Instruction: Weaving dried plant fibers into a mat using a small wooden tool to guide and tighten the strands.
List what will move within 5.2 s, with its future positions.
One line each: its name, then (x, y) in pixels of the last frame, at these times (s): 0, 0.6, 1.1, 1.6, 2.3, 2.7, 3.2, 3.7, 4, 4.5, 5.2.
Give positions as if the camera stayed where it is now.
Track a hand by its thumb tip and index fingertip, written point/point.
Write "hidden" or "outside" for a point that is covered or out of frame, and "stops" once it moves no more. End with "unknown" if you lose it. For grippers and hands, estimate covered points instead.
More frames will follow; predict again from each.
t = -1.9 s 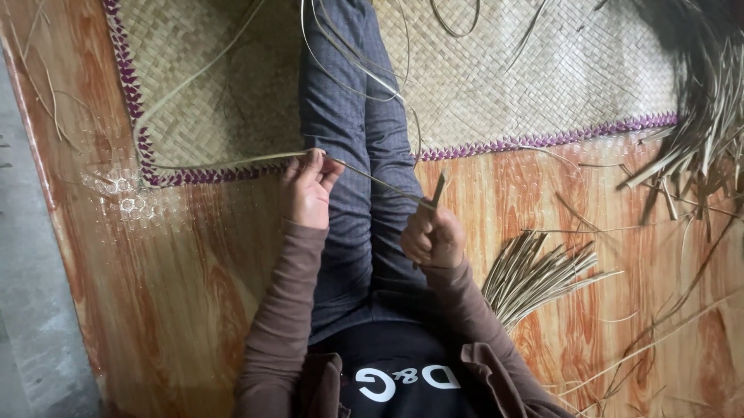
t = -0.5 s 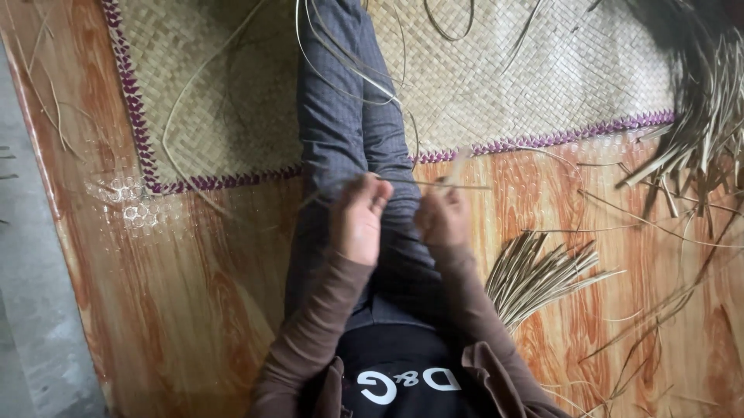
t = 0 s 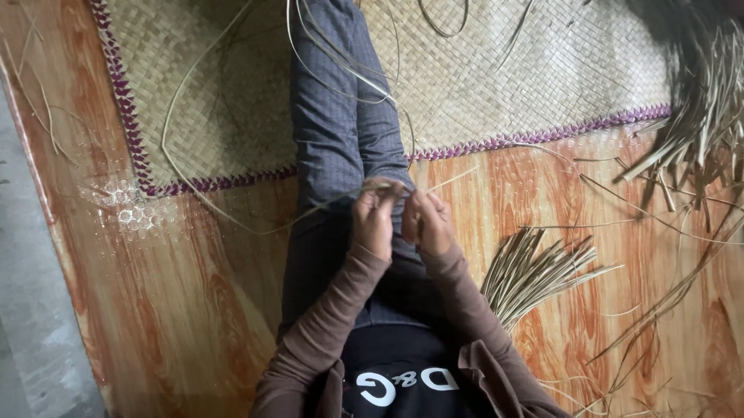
small flat wooden tool: (416, 193) (461, 187) (456, 183) (448, 192) (400, 182) (410, 177) (422, 189) (412, 203) (407, 211) (420, 181) (414, 209)
long split dried fiber strip: (381, 188) (390, 182) (401, 192) (397, 213) (375, 192) (377, 192) (380, 176) (368, 162) (377, 167) (389, 187) (385, 165)
left hand: (401, 184)/(398, 186) (407, 178)/(404, 185) (419, 188)/(419, 192) (419, 206)/(417, 210) (397, 191)/(394, 195) (401, 190)/(399, 200) (402, 175)/(402, 180) (389, 165)/(388, 168) (389, 166)/(387, 175) (412, 190)/(411, 193) (404, 168)/(405, 170)
right hand: (422, 192)/(413, 225) (435, 186)/(433, 195) (431, 186)/(426, 180) (439, 175)/(438, 173) (413, 189)/(401, 195) (410, 189)/(405, 198) (427, 198)/(416, 216) (439, 285)/(435, 308) (404, 227)/(407, 234) (422, 192)/(413, 205) (418, 220)/(409, 249)

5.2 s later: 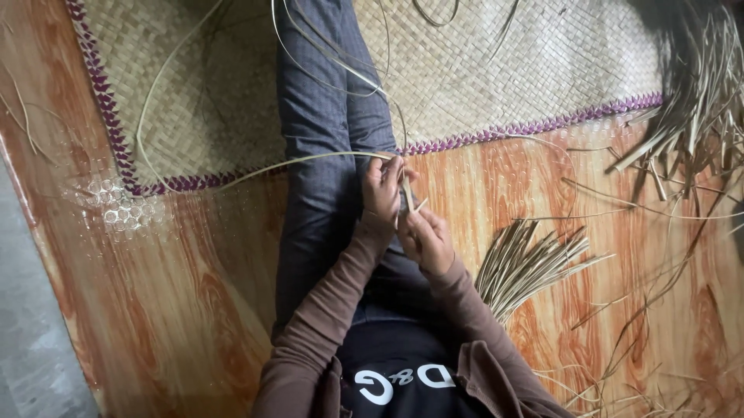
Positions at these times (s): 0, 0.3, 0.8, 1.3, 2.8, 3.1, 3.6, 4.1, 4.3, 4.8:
small flat wooden tool: (409, 200) (403, 223) (438, 209) (474, 176) (460, 191) (467, 196) (506, 174) (493, 183) (444, 210) (481, 195)
long split dried fiber strip: (379, 156) (378, 156) (378, 161) (374, 163) (376, 154) (357, 155) (397, 173) (407, 184) (413, 185) (433, 193)
left hand: (398, 158)/(399, 161) (396, 159)/(398, 161) (392, 161)/(392, 168) (386, 162)/(385, 167) (418, 178)/(415, 180) (375, 163)/(372, 168) (378, 173)/(390, 180) (389, 182)/(398, 178) (393, 188)/(403, 181) (396, 196)/(407, 190)
right hand: (414, 211)/(406, 240) (407, 234)/(402, 253) (413, 220)/(416, 222) (462, 188)/(457, 181) (439, 189)/(437, 184) (450, 204)/(458, 202) (495, 176)/(507, 181) (487, 193)/(494, 194) (441, 217)/(447, 224) (472, 199)/(459, 214)

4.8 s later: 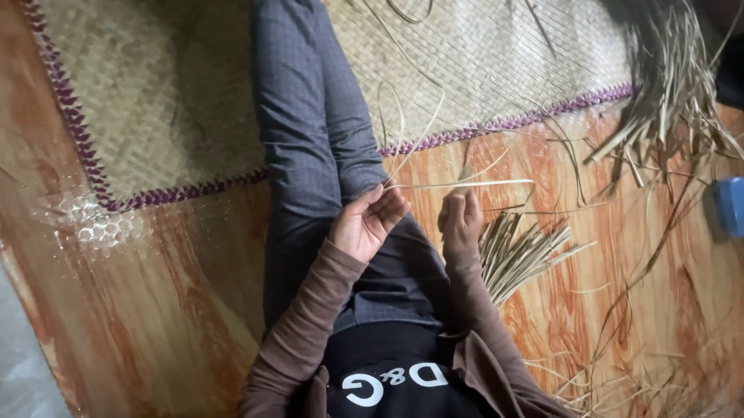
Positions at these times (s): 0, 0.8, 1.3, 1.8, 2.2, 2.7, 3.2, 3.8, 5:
small flat wooden tool: (463, 186) (407, 180) (401, 182) (423, 226) (395, 220) (382, 191) (410, 196) (380, 190) (375, 199)
long split dried fiber strip: (416, 186) (416, 166) (413, 166) (333, 153) (270, 120) (273, 142) (255, 164) (278, 199) (277, 201)
left hand: (379, 191)/(390, 184) (382, 198)/(387, 193) (390, 195)/(393, 196) (316, 161)/(326, 163) (236, 117)/(244, 105) (380, 200)/(367, 198) (330, 178)/(324, 181) (374, 204)/(368, 207) (375, 211)/(367, 214)
right hand: (454, 190)/(443, 205) (405, 187)/(401, 200) (395, 192)/(398, 204) (421, 225)/(417, 261) (396, 217)/(398, 248) (391, 197)/(383, 219) (420, 197)/(416, 221) (389, 198)/(381, 219) (387, 207)/(379, 229)

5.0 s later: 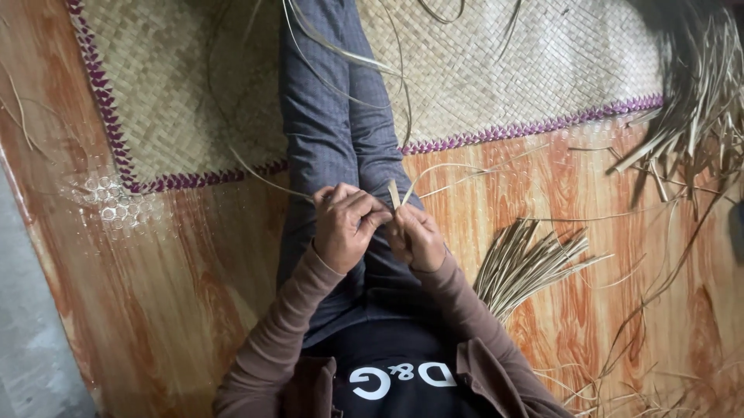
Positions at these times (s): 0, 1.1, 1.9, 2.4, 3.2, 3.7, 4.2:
small flat wooden tool: (395, 200) (406, 196) (444, 197) (405, 199) (414, 218) (436, 204) (626, 150)
long split dried fiber strip: (300, 194) (299, 161) (290, 159) (318, 184) (302, 166) (311, 171) (331, 172)
left hand: (396, 211)/(387, 214) (355, 185)/(362, 176) (336, 185)/(331, 188) (403, 213)/(395, 210) (386, 170)/(377, 172) (393, 181)/(388, 184) (350, 174)/(345, 180)
right hand: (406, 208)/(397, 230) (415, 204)/(410, 226) (445, 202)/(443, 225) (414, 206)/(405, 228) (423, 223)/(413, 250) (416, 218)/(421, 201) (608, 144)/(608, 135)

